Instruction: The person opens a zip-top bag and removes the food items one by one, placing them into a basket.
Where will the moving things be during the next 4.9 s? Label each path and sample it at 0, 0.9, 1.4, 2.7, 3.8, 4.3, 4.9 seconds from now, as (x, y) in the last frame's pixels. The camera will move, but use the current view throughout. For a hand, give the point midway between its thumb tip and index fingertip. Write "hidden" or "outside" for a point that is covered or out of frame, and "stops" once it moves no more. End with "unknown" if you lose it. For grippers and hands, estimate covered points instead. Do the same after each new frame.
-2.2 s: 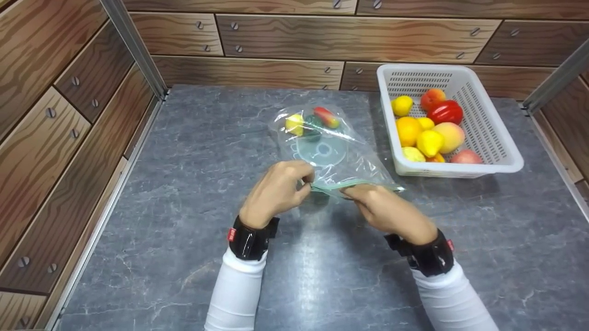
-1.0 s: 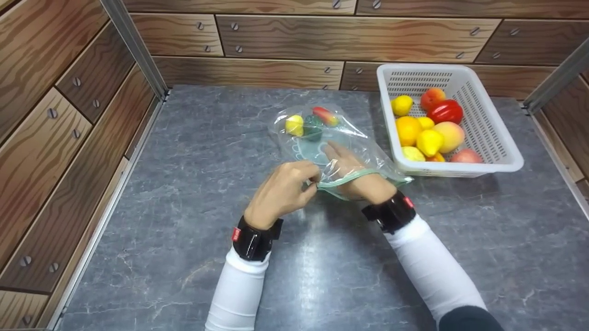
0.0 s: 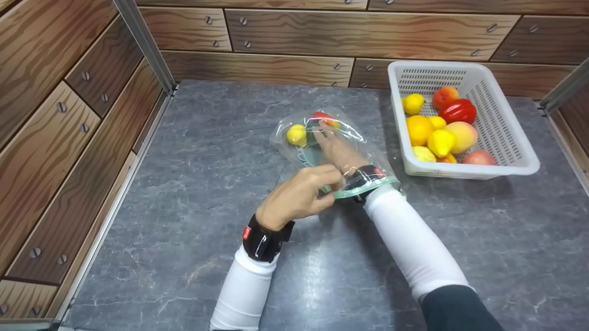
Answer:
clear zip-top bag with green seal: (331, 154) (336, 155) (344, 152) stops
dark green avocado: (314, 136) (322, 148) (326, 157) (363, 191) (464, 150) (483, 145) (472, 155)
left hand: (344, 199) (338, 195) (331, 189) (326, 187) stops
right hand: (327, 148) (330, 157) (328, 172) (367, 197) (467, 158) (486, 150) (486, 153)

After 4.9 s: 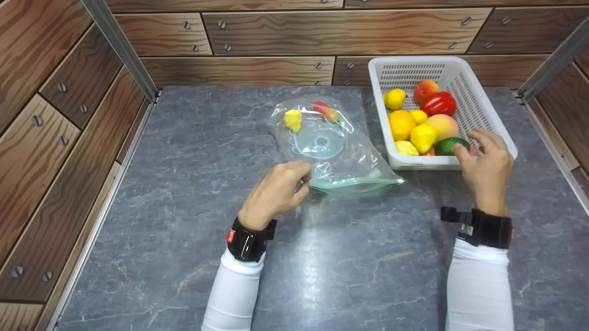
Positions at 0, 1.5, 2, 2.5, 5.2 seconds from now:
clear zip-top bag with green seal: (329, 149) (328, 147) (328, 148) (307, 152) (331, 148)
red and yellow mango: (326, 111) (326, 111) (326, 111) (292, 126) hidden
left hand: (311, 190) (321, 188) (324, 191) (331, 202) (299, 179)
right hand: (466, 144) (348, 183) (325, 150) (298, 144) unknown

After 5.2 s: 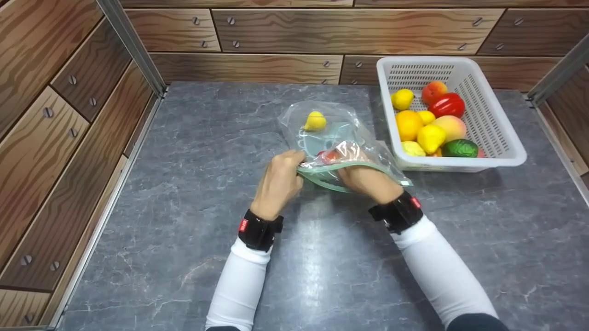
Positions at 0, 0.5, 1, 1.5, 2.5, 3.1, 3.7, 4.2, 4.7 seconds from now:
red and yellow mango: hidden (338, 163) (336, 162) (341, 170) (377, 166) (413, 131) (415, 142) (408, 141) (408, 141)

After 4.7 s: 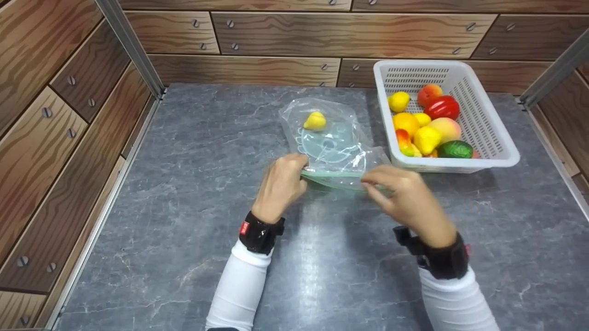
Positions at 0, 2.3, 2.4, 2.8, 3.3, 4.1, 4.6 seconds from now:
clear zip-top bag with green seal: (335, 148) (306, 163) (310, 161) (322, 154) (327, 148) (332, 148) (332, 147)
small yellow pear: (315, 120) hidden (308, 151) (327, 149) (337, 144) (332, 154) (333, 168)
left hand: (307, 182) (321, 194) (319, 193) (314, 187) (303, 177) (299, 175) (299, 175)

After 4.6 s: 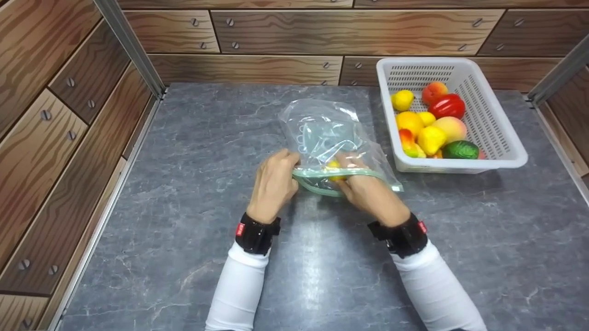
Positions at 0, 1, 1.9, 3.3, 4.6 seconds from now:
small yellow pear: (335, 170) (338, 182) (358, 183) (451, 123) hidden
right hand: (342, 172) (347, 188) (364, 186) (457, 127) unknown

